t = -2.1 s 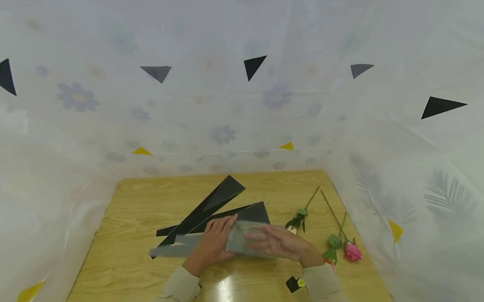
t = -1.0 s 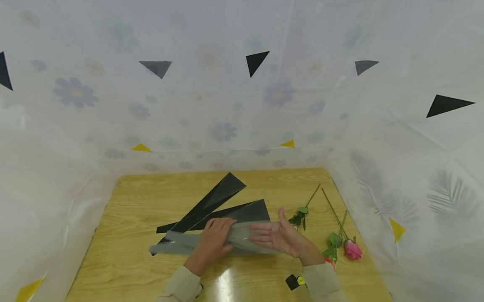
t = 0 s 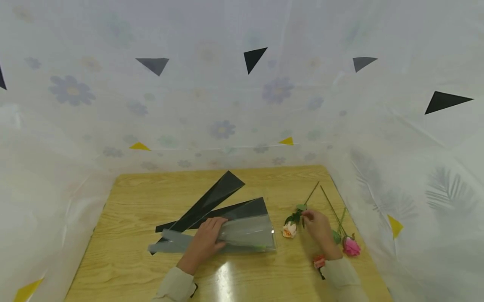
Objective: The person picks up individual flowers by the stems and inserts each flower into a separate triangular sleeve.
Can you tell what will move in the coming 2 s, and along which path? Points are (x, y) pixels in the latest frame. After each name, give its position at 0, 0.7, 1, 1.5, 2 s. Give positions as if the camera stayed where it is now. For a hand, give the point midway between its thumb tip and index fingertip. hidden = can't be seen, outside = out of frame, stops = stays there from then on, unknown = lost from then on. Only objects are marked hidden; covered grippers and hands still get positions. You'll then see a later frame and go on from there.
right hand: (304, 216) (297, 223) (294, 224) (289, 221) unknown

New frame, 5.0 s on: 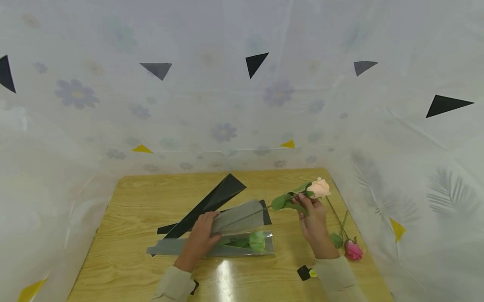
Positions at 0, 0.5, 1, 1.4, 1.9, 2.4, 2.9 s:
peach rose: (289, 200) (275, 204) (268, 208) (267, 209) (264, 210) (265, 206) hidden
left hand: (223, 224) (227, 224) (230, 225) stops
right hand: (303, 194) (289, 198) (279, 200) (277, 202) (275, 203) (282, 197) unknown

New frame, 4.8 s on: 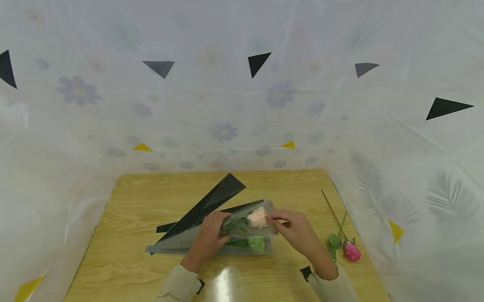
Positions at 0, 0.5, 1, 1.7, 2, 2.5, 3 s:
gray translucent flower sleeve: (229, 226) (231, 233) (232, 237) (224, 234) (221, 237) (221, 240) hidden
peach rose: (236, 225) (233, 233) (233, 238) (223, 232) (223, 236) (224, 238) hidden
left hand: (234, 226) (239, 231) (242, 236) (228, 232) (227, 236) (228, 238) unknown
right hand: (269, 221) (266, 234) (262, 241) (275, 225) (276, 224) (274, 217) unknown

